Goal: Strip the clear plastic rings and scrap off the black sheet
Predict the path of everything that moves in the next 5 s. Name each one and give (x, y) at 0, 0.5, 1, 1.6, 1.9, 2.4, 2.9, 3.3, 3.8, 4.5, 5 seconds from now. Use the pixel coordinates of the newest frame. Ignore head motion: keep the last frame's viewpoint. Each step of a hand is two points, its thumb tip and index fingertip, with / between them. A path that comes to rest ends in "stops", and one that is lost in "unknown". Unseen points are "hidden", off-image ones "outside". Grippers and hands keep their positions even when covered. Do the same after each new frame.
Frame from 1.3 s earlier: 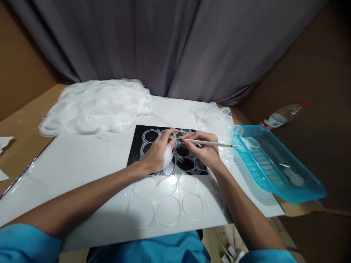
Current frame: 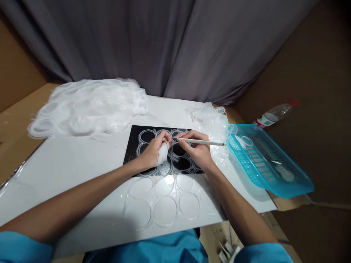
white craft knife: (200, 142) (199, 137) (202, 135) (210, 133) (214, 132) (216, 131) (206, 134) stops
bundle of translucent plastic rings: (162, 153) (153, 146) (151, 142) (155, 140) (155, 140) (153, 138) (155, 136) (153, 134) (149, 135) (148, 136) (142, 114)
left hand: (173, 142)/(169, 143) (159, 127)/(157, 137) (161, 121)/(161, 131) (161, 135)/(158, 132) (157, 135)/(158, 130) (152, 134)/(157, 130) (153, 134)/(160, 128) (160, 129)/(160, 130) (158, 133)/(147, 136) (147, 131)/(151, 128) (149, 102)/(146, 99)
right hand: (178, 139)/(180, 141) (181, 139)/(185, 142) (183, 136)/(185, 139) (190, 132)/(191, 135) (193, 130)/(194, 134) (198, 127)/(199, 131) (193, 133)/(195, 137) stops

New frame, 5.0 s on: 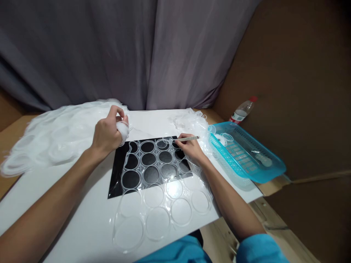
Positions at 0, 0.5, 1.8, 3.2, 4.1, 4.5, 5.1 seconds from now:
white craft knife: (187, 139) (188, 139) (187, 138) (188, 141) (187, 142) (173, 150) (209, 134)
bundle of translucent plastic rings: (122, 131) (131, 141) (83, 123) (163, 171) (165, 177) stops
left hand: (128, 119)/(124, 118) (136, 132)/(131, 133) (97, 93)/(101, 98) (176, 157)/(178, 159) (177, 163)/(180, 156) (178, 162)/(178, 161) (178, 161)/(180, 155)
right hand: (177, 141)/(178, 144) (175, 140)/(177, 143) (175, 141)/(177, 144) (178, 144)/(177, 145) (179, 148)/(178, 149) (176, 151)/(172, 149) (205, 125)/(201, 125)

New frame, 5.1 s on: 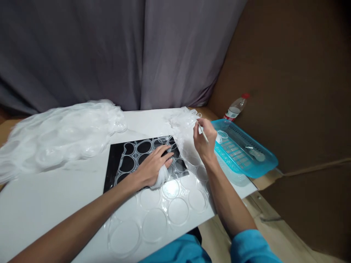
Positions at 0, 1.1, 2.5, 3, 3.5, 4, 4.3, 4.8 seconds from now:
white craft knife: (203, 132) (181, 149) (184, 158) (183, 155) (238, 66) (172, 133) (171, 143) (169, 141)
clear plastic sheet of circles: (155, 191) (156, 192) (152, 189) (156, 187) (195, 118) hidden hidden hidden
bundle of translucent plastic rings: (161, 176) (157, 167) (74, 176) (77, 180) (76, 179) (79, 168) (64, 169) (73, 170)
left hand: (173, 161)/(175, 154) (164, 154)/(165, 151) (72, 156)/(83, 157) (81, 163)/(86, 166) (77, 165)/(82, 167) (73, 153)/(82, 157) (51, 153)/(68, 151) (57, 150)/(75, 151)
right hand: (199, 123)/(195, 123) (164, 156)/(164, 158) (175, 172)/(177, 172) (173, 163)/(172, 165) (218, 48)/(211, 51) (167, 131)/(167, 134) (160, 144)/(160, 146) (163, 143)/(161, 144)

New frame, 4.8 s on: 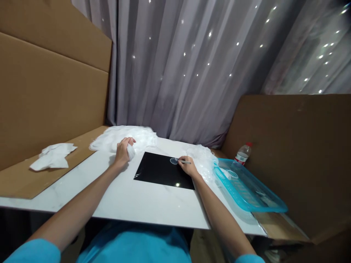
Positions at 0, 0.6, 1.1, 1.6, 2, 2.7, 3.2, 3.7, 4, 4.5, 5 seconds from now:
white craft knife: (184, 161) (193, 156) (198, 155) (188, 160) (188, 160) (190, 157) (207, 156) (203, 160) (200, 152) (200, 142) (193, 157)
bundle of translucent plastic rings: (131, 152) (131, 152) (135, 155) (139, 159) (139, 159) (139, 160) (139, 160) (141, 160) (141, 160) (141, 159) (135, 156)
small heap of clear plastic scrap: (203, 160) (203, 160) (203, 160) (203, 160) (203, 160) (203, 160) (200, 163) (200, 157) (201, 151) (198, 152) (201, 152)
right hand: (179, 161)/(178, 162) (190, 151)/(188, 150) (191, 153)/(191, 155) (181, 159)/(181, 160) (180, 160)/(180, 162) (188, 154)/(186, 155) (202, 162)/(202, 163) (201, 166)/(203, 167) (199, 157)/(201, 156) (198, 146)/(202, 148) (190, 154)/(189, 156)

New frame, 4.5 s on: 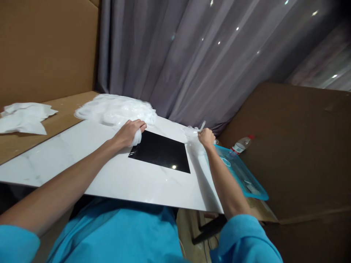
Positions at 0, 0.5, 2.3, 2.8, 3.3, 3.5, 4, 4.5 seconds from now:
white craft knife: (202, 127) (193, 141) (196, 143) (196, 144) (197, 144) (199, 145) (197, 141) (174, 147)
bundle of translucent plastic rings: (137, 137) (131, 133) (121, 123) (120, 125) (124, 127) (123, 125) (129, 129) (143, 141)
left hand: (146, 126)/(146, 130) (138, 120)/(140, 123) (128, 110)/(122, 119) (121, 107)/(122, 119) (130, 113)/(128, 122) (130, 112)/(125, 123) (139, 121)/(131, 126) (149, 133)/(144, 137)
right hand: (199, 132)/(202, 133) (191, 138)/(189, 141) (192, 138)/(188, 142) unknown

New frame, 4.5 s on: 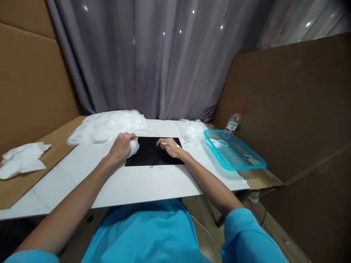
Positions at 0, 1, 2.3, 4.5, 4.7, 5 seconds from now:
white craft knife: (164, 145) (153, 142) (223, 131) hidden (169, 129) (171, 135)
bundle of translucent plastic rings: (133, 148) (146, 150) (223, 136) (225, 143) stops
left hand: (137, 139)/(134, 144) (148, 146)/(143, 148) (144, 140)/(147, 139) (134, 140)/(137, 139) (129, 137)/(131, 135) (118, 137)/(118, 132)
right hand: (162, 145)/(156, 145) (147, 145)/(150, 149) (222, 135)/(225, 134) unknown

